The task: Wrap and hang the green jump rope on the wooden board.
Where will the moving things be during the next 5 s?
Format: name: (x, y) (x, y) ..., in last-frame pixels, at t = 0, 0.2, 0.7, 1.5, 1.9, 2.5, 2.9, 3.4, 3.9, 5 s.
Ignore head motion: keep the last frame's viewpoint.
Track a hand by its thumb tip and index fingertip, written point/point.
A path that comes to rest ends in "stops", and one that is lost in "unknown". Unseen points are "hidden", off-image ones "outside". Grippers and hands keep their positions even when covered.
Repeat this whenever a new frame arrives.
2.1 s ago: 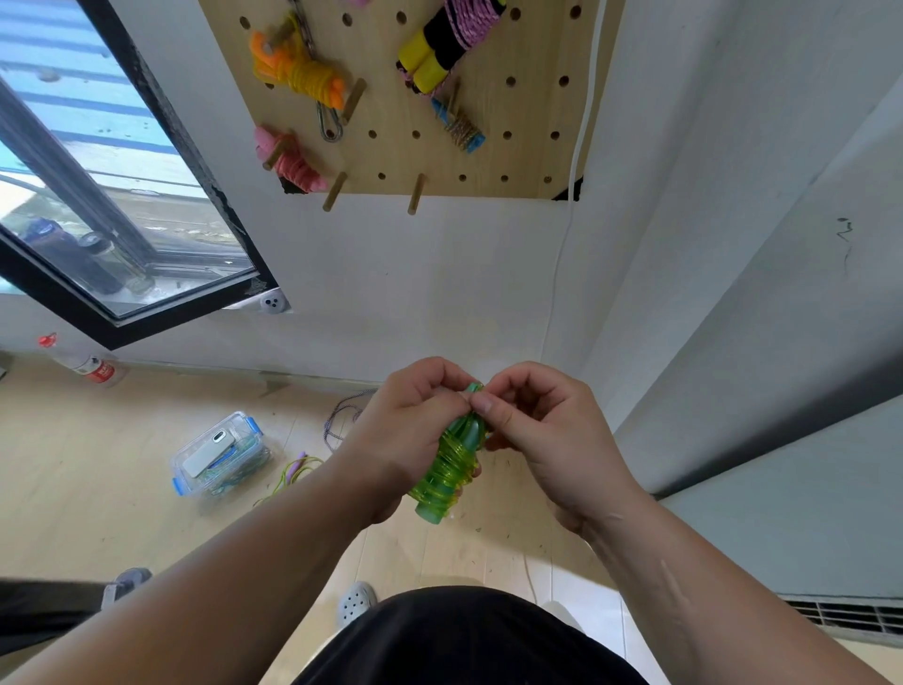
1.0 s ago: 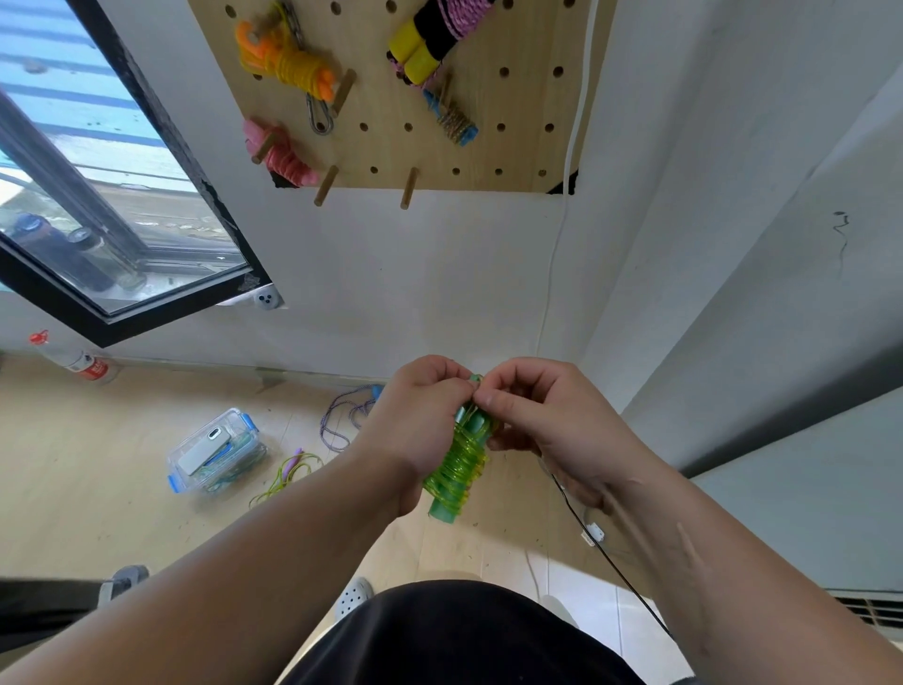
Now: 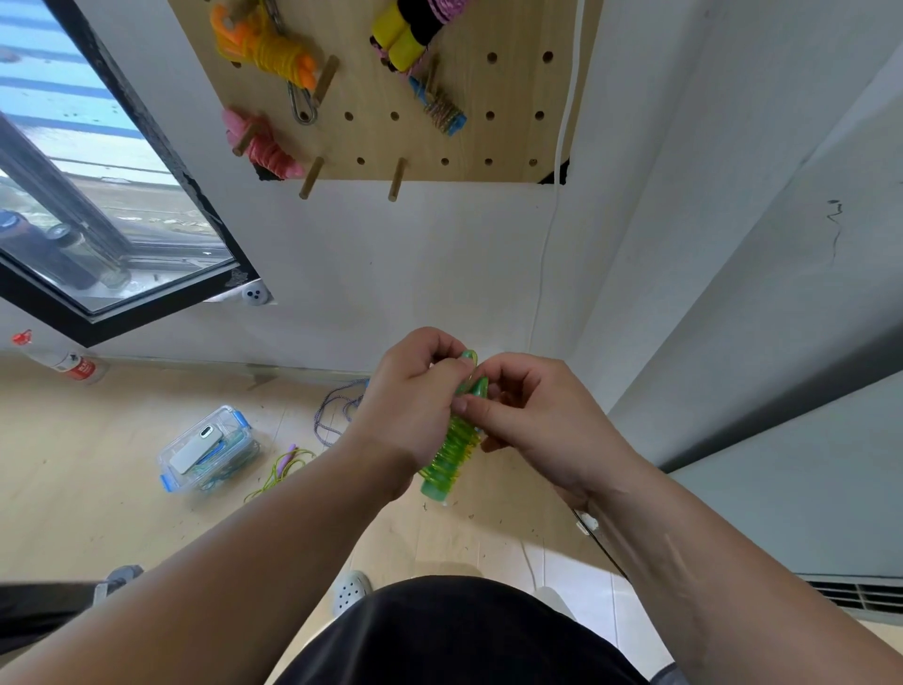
green jump rope with green handles: (453, 442) (457, 444) (452, 382) (496, 380) (490, 371) (388, 324) (255, 266) (268, 199) (315, 144) (312, 106)
left hand: (460, 359)/(470, 367) (471, 361)/(479, 369) (437, 316)/(447, 317) (496, 348)/(491, 373) (490, 354)/(494, 347) (369, 319)/(381, 326) (259, 238)/(269, 249) (272, 198)/(275, 206) (312, 137)/(321, 145) (309, 104)/(309, 102)
right hand: (456, 400)/(459, 398) (449, 420)/(455, 404) (470, 345)/(432, 352) (530, 307)/(473, 338) (492, 308)/(470, 342) (410, 279)/(386, 281) (285, 240)/(262, 230) (274, 174)/(280, 195) (335, 136)/(335, 128) (328, 99)/(329, 105)

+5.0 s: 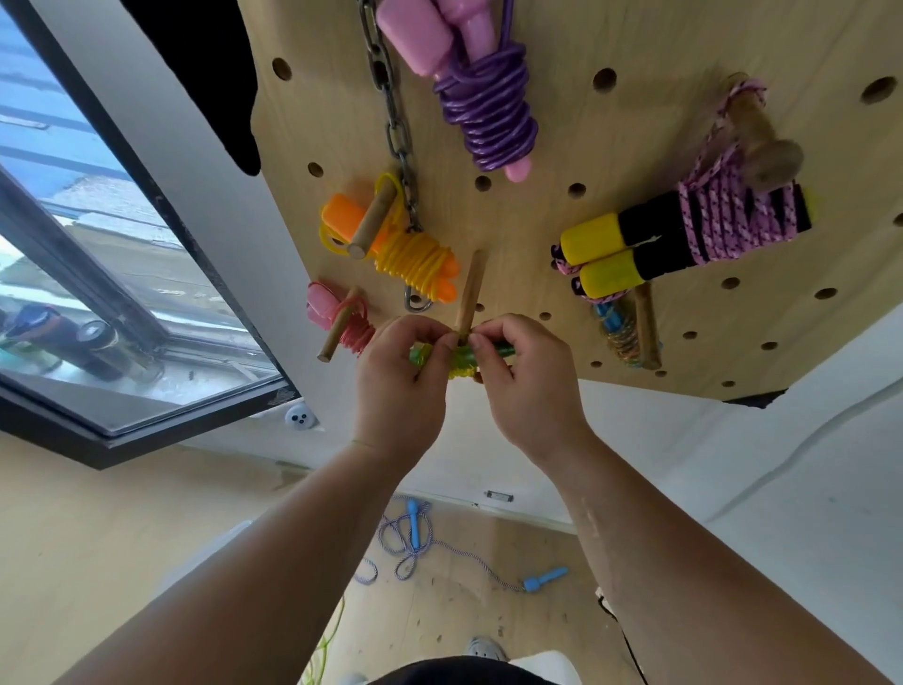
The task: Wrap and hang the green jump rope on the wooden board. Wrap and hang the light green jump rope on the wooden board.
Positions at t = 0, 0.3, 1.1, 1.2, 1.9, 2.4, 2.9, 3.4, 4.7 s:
green jump rope with green handles: (460, 359) (457, 351) (463, 337) (465, 336) (485, 295) (487, 298) (481, 304) stops
light green jump rope with purple handles: (322, 647) (322, 647) (322, 647) (322, 647) (322, 647) (322, 647) (322, 647) (322, 647) (304, 636)
left hand: (447, 335)/(450, 336) (447, 339)/(446, 334) (447, 323)/(450, 323) (446, 322)/(452, 323) (459, 290)/(459, 318) (450, 294)/(456, 318) (366, 443)/(359, 458) (95, 656)/(82, 672) outside
right hand: (478, 334)/(475, 336) (475, 324)/(472, 326) (480, 318)/(481, 318) (480, 317)/(482, 318) (486, 268)/(501, 267) (485, 294)/(496, 277) (462, 435)/(473, 421) (210, 640)/(226, 614) (307, 677)/(316, 660)

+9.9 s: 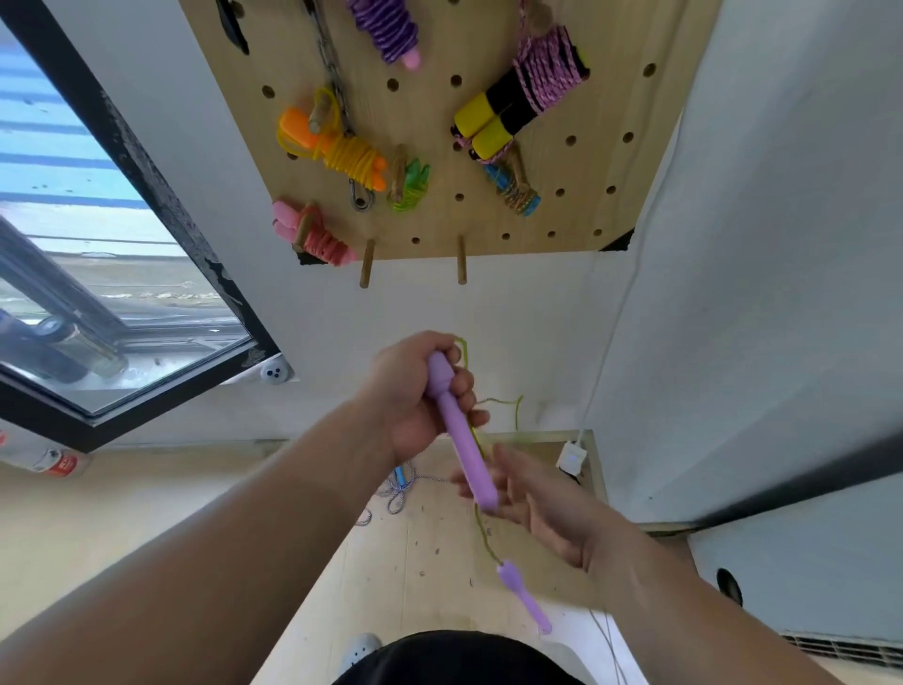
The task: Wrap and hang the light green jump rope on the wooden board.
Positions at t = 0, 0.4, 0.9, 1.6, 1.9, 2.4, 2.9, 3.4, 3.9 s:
light green jump rope with purple handles: (467, 435) (402, 438) (396, 496) (397, 492) (428, 491) (446, 481) (464, 496) (354, 445) (272, 417)
left hand: (458, 345)/(456, 362) (400, 339)/(420, 354) (348, 463)/(352, 498) (408, 518)/(401, 496) (416, 522)/(418, 500) (445, 501)/(448, 463) (475, 524)/(476, 478) (397, 459)/(394, 463) (301, 380)/(289, 389)
right hand: (475, 454)/(461, 458) (512, 484)/(505, 521) (484, 386)/(464, 415) (510, 369)/(493, 384) (534, 438)/(536, 456) (476, 514)/(498, 508) (511, 497)/(529, 524) (417, 434)/(415, 479) (319, 470)/(343, 492)

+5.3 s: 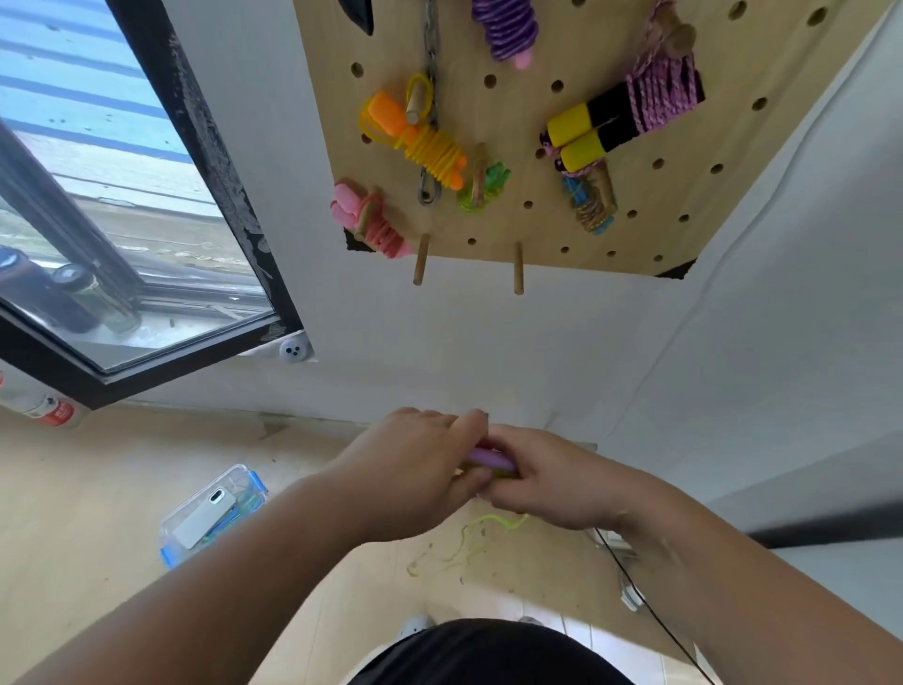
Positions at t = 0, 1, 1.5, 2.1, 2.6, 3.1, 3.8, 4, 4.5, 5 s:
light green jump rope with purple handles: (487, 460) (470, 462) (471, 450) (470, 443) (468, 439) (444, 482) (456, 463) (463, 415) (448, 396) (445, 468)
left hand: (495, 466)/(477, 443) (468, 497)/(438, 465) (490, 486)/(449, 455) (477, 466)/(445, 446) (478, 452)/(452, 447) (454, 492)/(439, 474) (451, 473)/(429, 452) (470, 426)/(438, 418) (466, 397)/(452, 399) (457, 477)/(458, 460)
right hand: (477, 488)/(465, 474) (473, 478)/(473, 446) (487, 437)/(474, 422) (499, 432)/(516, 444) (522, 424)/(531, 439) (490, 454)/(478, 465) (482, 438)/(496, 450) (482, 404)/(494, 421) (527, 420)/(514, 413) (496, 430)/(503, 443)

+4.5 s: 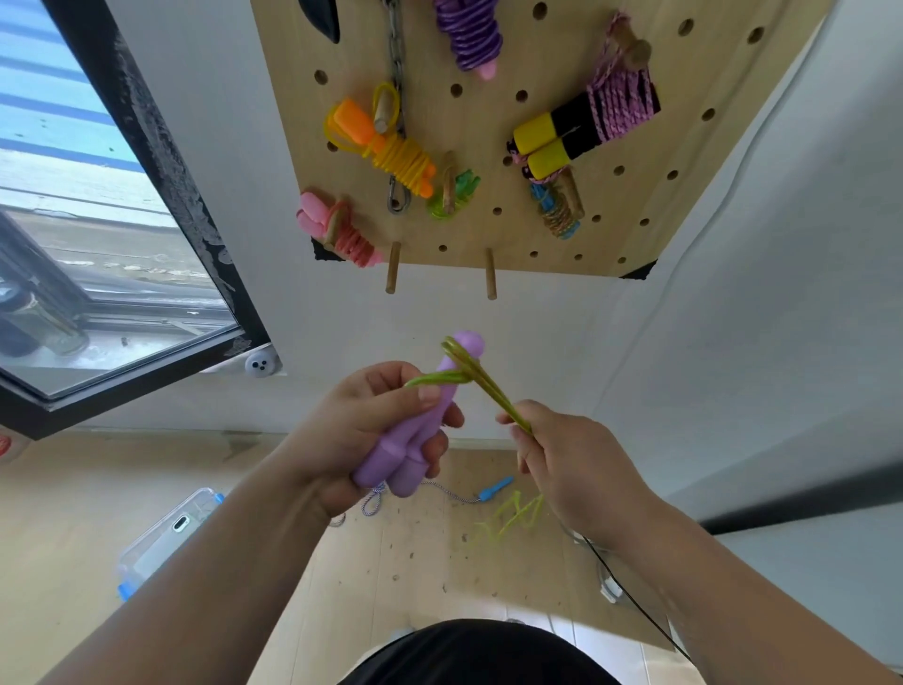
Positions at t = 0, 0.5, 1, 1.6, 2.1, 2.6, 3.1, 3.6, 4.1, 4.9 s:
light green jump rope with purple handles: (432, 405) (432, 479) (428, 469) (420, 432) (450, 524) (426, 491) (425, 449) (417, 431) (449, 460) (462, 462)
left hand: (451, 406)/(437, 409) (447, 488)/(446, 470) (428, 498)/(401, 471) (443, 412)/(434, 407) (436, 552)/(426, 520) (433, 516)/(403, 490) (444, 447)/(410, 451) (435, 413)/(431, 421) (467, 469)/(465, 458) (466, 477)/(434, 464)
right hand: (510, 425)/(496, 419) (482, 438)/(487, 449) (457, 448)/(472, 460) (483, 426)/(474, 434) (464, 495)/(472, 503) (429, 462)/(433, 472) (469, 434)/(465, 438) (494, 416)/(489, 422) (490, 459)/(489, 454) (474, 431)/(469, 455)

